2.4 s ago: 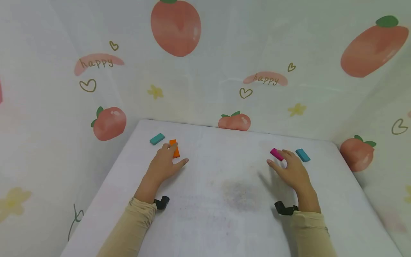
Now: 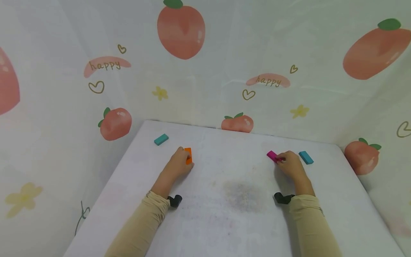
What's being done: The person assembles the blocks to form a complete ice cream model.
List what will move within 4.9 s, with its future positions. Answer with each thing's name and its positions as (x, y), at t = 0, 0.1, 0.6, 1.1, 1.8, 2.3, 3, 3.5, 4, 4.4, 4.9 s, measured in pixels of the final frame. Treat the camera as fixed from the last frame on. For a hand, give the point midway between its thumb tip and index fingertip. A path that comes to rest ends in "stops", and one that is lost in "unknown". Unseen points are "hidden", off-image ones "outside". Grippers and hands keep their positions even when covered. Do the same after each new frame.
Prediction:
orange block: (188, 156) (189, 157) (196, 162) (203, 169) (212, 178) (219, 184) (222, 188) stops
magenta block: (274, 157) (273, 157) (269, 157) (263, 158) (254, 159) (247, 161) (241, 165) (241, 165) (241, 165) (241, 165) (235, 167)
left hand: (189, 163) (191, 164) (197, 170) (204, 178) (213, 189) (219, 196) (223, 196) (233, 169) (237, 166) (236, 164) (230, 166)
right hand: (277, 161) (276, 161) (272, 161) (265, 162) (257, 163) (250, 164) (243, 168) (244, 169) (245, 169) (244, 169) (239, 169)

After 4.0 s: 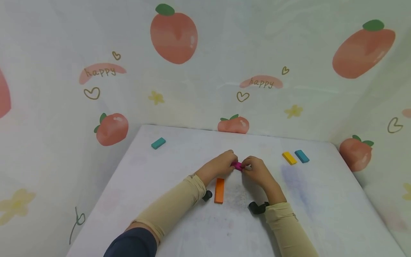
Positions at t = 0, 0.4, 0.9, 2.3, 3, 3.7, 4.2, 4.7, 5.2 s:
magenta block: (238, 166) (238, 166) (232, 168) (221, 174) stops
left hand: (234, 167) (233, 165) (227, 167) (215, 177) stops
right hand: (242, 169) (241, 170) (236, 170) (224, 179) (223, 180) (258, 159) (289, 157) (293, 163) (294, 163)

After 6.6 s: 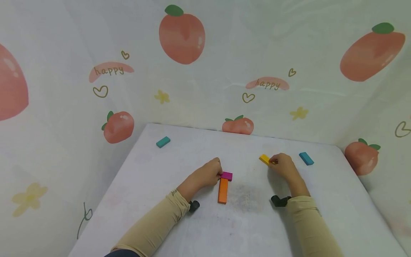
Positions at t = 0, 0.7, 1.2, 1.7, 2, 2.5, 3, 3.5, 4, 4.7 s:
yellow block: (266, 160) (247, 162) (238, 163) (231, 164) (228, 166) (227, 167) stops
right hand: (270, 165) (251, 166) (240, 166) (233, 168) (229, 169) (228, 171) (228, 172) (229, 172) (238, 169) (283, 157)

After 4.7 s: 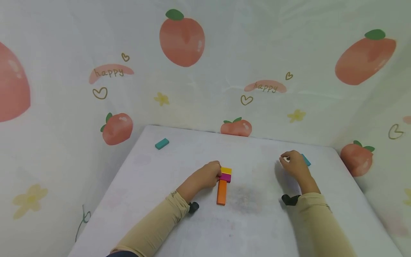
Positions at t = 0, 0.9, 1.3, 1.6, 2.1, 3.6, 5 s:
blue block: (306, 160) (303, 159) (303, 160) (303, 160) (296, 158) (260, 156) (239, 159)
right hand: (281, 159) (307, 163) (309, 164) (309, 164) (301, 162) (263, 159) (242, 161)

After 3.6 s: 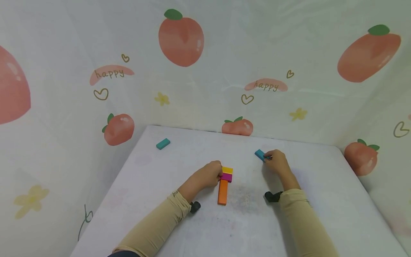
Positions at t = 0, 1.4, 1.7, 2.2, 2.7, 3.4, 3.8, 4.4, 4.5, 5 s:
blue block: (261, 156) (240, 158) (235, 159) (230, 161) (227, 163) stops
right hand: (265, 158) (243, 161) (239, 161) (233, 164) (229, 166) (229, 167) (228, 171) (228, 174) stops

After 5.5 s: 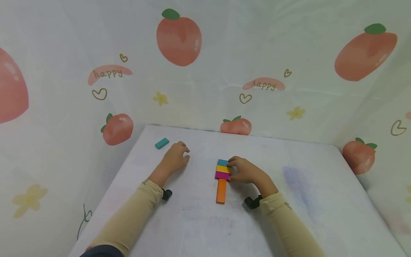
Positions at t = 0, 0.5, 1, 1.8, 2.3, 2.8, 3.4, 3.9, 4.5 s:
teal green block: (162, 143) (163, 143) (163, 143) (169, 144) (184, 145) (198, 147) (215, 152) (223, 155) (225, 157)
left hand: (186, 155) (161, 145) (157, 145) (163, 147) (179, 148) (193, 151) (211, 155) (219, 158) (222, 160)

